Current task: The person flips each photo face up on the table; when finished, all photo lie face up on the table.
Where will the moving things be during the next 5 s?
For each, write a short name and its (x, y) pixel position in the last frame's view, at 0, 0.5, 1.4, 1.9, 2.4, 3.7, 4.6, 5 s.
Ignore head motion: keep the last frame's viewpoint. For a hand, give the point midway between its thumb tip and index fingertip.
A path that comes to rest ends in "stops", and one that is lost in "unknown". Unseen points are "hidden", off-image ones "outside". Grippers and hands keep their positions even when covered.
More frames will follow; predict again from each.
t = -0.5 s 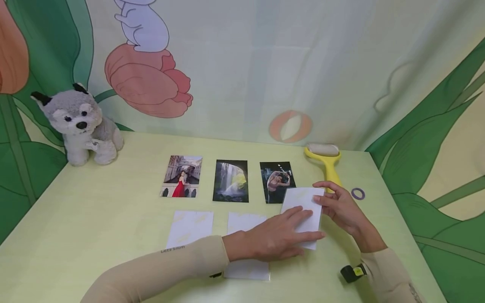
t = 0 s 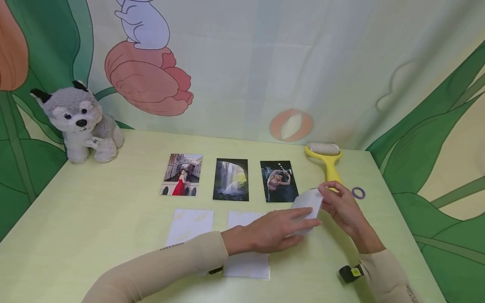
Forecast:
photo of woman with cherry blossoms: (306, 210) (305, 206) (299, 205) (298, 201) (292, 182) (290, 195) (289, 206) (294, 204)
left hand: (305, 225) (301, 210) (284, 191) (277, 186) (270, 173) (273, 173) (274, 184) (278, 184)
right hand: (313, 183) (315, 179) (314, 176) (316, 172) (315, 175) (308, 179) (305, 184) (308, 192)

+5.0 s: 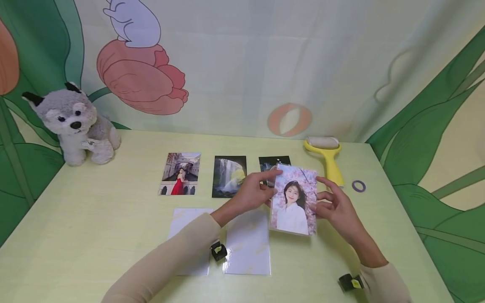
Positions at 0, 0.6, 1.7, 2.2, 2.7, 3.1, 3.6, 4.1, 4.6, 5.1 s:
photo of woman with cherry blossoms: (293, 200) (303, 229) (308, 240) stops
left hand: (277, 181) (284, 206) (283, 221) (285, 211) (261, 206) (244, 226) (240, 248) (239, 252) stops
right hand: (308, 188) (310, 209) (308, 220) (313, 209) (294, 194) (266, 200) (257, 206) (255, 209) (253, 208) (251, 208)

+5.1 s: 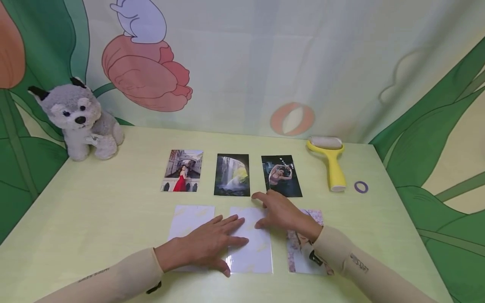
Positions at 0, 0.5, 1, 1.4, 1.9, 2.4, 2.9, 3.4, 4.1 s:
photo of red parrot: (250, 240) (250, 240) (251, 239) (250, 238) (250, 223) (256, 206) (255, 205) (251, 196) (248, 187)
right hand: (252, 207) (254, 203) (257, 204) (259, 204) (262, 191) (271, 177) (272, 171) (268, 168) (269, 167)

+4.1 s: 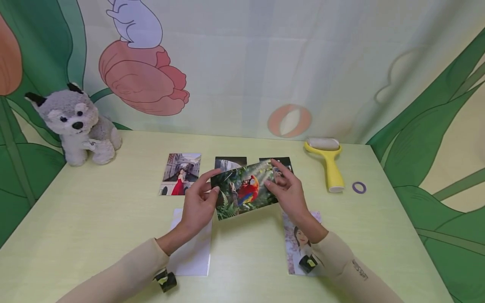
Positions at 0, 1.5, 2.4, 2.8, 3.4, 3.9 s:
photo of red parrot: (246, 189) (249, 202) (248, 232) (254, 239) stops
left hand: (222, 176) (236, 189) (237, 217) (241, 224) (241, 222) (237, 214)
right hand: (267, 169) (266, 174) (262, 200) (263, 206) (265, 209) (262, 194)

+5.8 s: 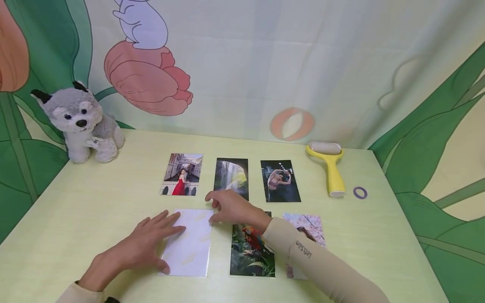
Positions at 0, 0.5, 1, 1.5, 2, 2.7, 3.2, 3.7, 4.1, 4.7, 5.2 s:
photo of woman in forest: (186, 242) (186, 242) (188, 242) (187, 241) (186, 238) (193, 215) (200, 202) (200, 210) (199, 209) (200, 207) (195, 196)
right hand: (210, 207) (209, 208) (206, 205) (202, 205) (202, 205) (209, 185) (215, 174) (216, 174) (217, 173) stops

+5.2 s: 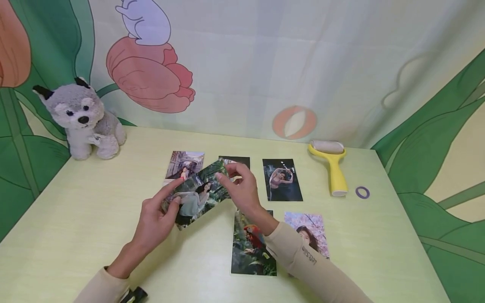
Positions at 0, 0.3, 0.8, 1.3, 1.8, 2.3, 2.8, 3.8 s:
photo of woman in forest: (197, 194) (191, 183) (192, 180) (196, 185) (202, 194) (201, 207) (199, 209) (185, 238)
left hand: (187, 186) (177, 177) (175, 176) (180, 180) (186, 183) (192, 188) (189, 190) (182, 214)
right hand: (222, 170) (223, 170) (220, 167) (223, 168) (223, 169) (219, 177) (220, 176) (206, 222)

